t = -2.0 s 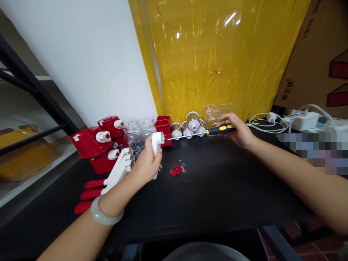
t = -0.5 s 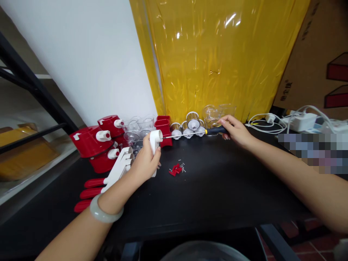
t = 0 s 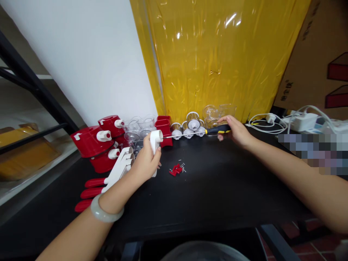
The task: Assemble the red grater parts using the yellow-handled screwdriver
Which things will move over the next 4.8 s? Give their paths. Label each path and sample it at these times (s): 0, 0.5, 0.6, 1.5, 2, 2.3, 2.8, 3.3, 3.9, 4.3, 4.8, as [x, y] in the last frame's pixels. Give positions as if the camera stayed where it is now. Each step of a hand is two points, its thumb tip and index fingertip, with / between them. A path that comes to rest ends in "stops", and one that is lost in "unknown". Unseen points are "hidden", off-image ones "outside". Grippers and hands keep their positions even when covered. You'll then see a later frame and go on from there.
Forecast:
right hand: [222, 119]/[219, 123] [221, 123]/[222, 116] [223, 118]/[221, 119] [220, 121]/[222, 120] [222, 115]/[224, 122] [224, 114]/[227, 120] [224, 114]/[227, 120] [223, 117]/[228, 122] [226, 114]/[229, 120] stops

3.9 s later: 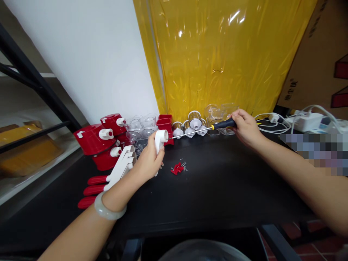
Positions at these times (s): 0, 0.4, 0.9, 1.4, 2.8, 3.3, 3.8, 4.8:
left hand: [163, 148]/[159, 133] [163, 148]/[158, 133] [164, 148]/[159, 133] [164, 148]/[159, 133] [164, 145]/[158, 135] [166, 147]/[156, 136] [165, 146]/[156, 135] [162, 146]/[153, 128]
right hand: [229, 113]/[232, 119] [229, 112]/[232, 119] [230, 112]/[232, 119] [231, 111]/[233, 118] [238, 108]/[237, 118] [236, 113]/[236, 120] [231, 114]/[234, 116] [226, 122]/[224, 120]

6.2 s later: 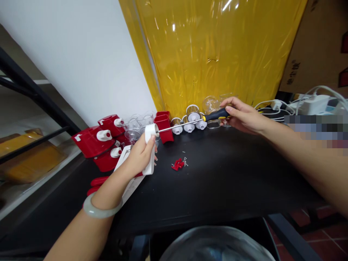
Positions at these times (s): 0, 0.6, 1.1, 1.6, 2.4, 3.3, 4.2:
yellow and black screwdriver: [204, 118] [209, 127] [207, 126] [208, 124] [207, 127] [210, 122] [214, 131]
white crank handle with red grip: [151, 147] [157, 142] [156, 145] [157, 157] [154, 141] [156, 157] [162, 143]
left hand: [156, 136]/[155, 143] [162, 142]/[159, 134] [162, 140]/[161, 140] [163, 139]/[161, 148] [159, 140]/[154, 130] [163, 138]/[160, 147] [166, 146]/[161, 131]
right hand: [219, 107]/[223, 107] [218, 108]/[221, 127] [220, 107]/[225, 125] [224, 108]/[226, 119] [217, 111]/[225, 128] [230, 113]/[234, 119] [218, 123]/[227, 136]

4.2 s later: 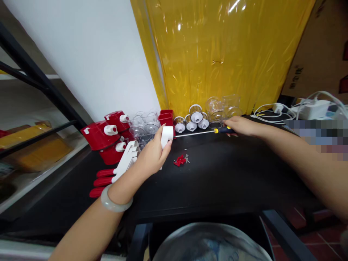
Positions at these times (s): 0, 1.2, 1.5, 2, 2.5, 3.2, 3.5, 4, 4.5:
yellow and black screwdriver: [215, 130] [219, 131] [216, 131] [219, 122] [215, 137] [212, 126] [212, 129] [211, 134] [214, 125]
white crank handle with red grip: [166, 139] [168, 142] [166, 143] [164, 158] [166, 140] [161, 154] [161, 143] [161, 140] [161, 155]
left hand: [170, 142]/[165, 128] [173, 143]/[169, 134] [171, 140]/[171, 140] [173, 139]/[171, 147] [170, 141]/[164, 131] [171, 138]/[166, 144] [169, 137]/[165, 142] [167, 138]/[165, 138] [169, 137]/[166, 145]
right hand: [220, 123]/[228, 135] [222, 123]/[228, 132] [221, 122]/[229, 133] [236, 110]/[238, 117] [214, 133]/[226, 144] [224, 118]/[228, 125] [217, 114]/[222, 127] [214, 126]/[224, 141] [223, 117]/[231, 125]

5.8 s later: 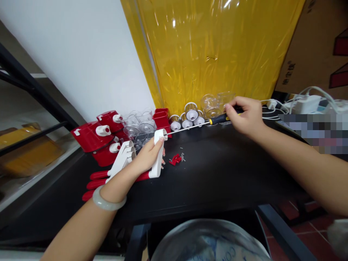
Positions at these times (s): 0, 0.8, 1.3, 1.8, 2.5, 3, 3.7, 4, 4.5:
yellow and black screwdriver: [210, 122] [205, 126] [208, 122] [209, 117] [213, 117] [212, 118] [206, 117] stops
white crank handle with red grip: [158, 155] [156, 141] [157, 154] [158, 151] [150, 135] [146, 133] [143, 131] stops
left hand: [166, 137]/[163, 144] [162, 137]/[161, 137] [166, 138]/[162, 144] [164, 134]/[162, 141] [156, 138]/[151, 122] [158, 137]/[143, 118] [157, 135]/[140, 117] [158, 136]/[140, 117] [154, 135]/[137, 118]
right hand: [225, 106]/[228, 113] [212, 113]/[217, 125] [224, 113]/[224, 112] [236, 91]/[225, 106] [243, 93]/[231, 109] [241, 97]/[232, 109] [226, 98]/[224, 105] [226, 99]/[222, 109] [222, 103]/[224, 106]

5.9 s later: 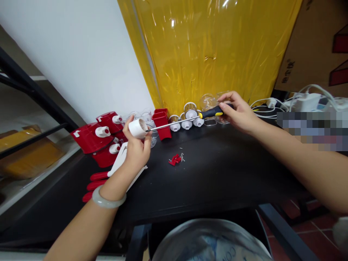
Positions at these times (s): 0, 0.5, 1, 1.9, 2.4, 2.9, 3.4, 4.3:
right hand: [217, 105]/[219, 102] [222, 105]/[224, 97] [218, 105]/[220, 100] [219, 106]/[221, 99] [220, 109]/[225, 94] [219, 106]/[221, 98] [227, 97]/[221, 100] [225, 98]/[221, 102]

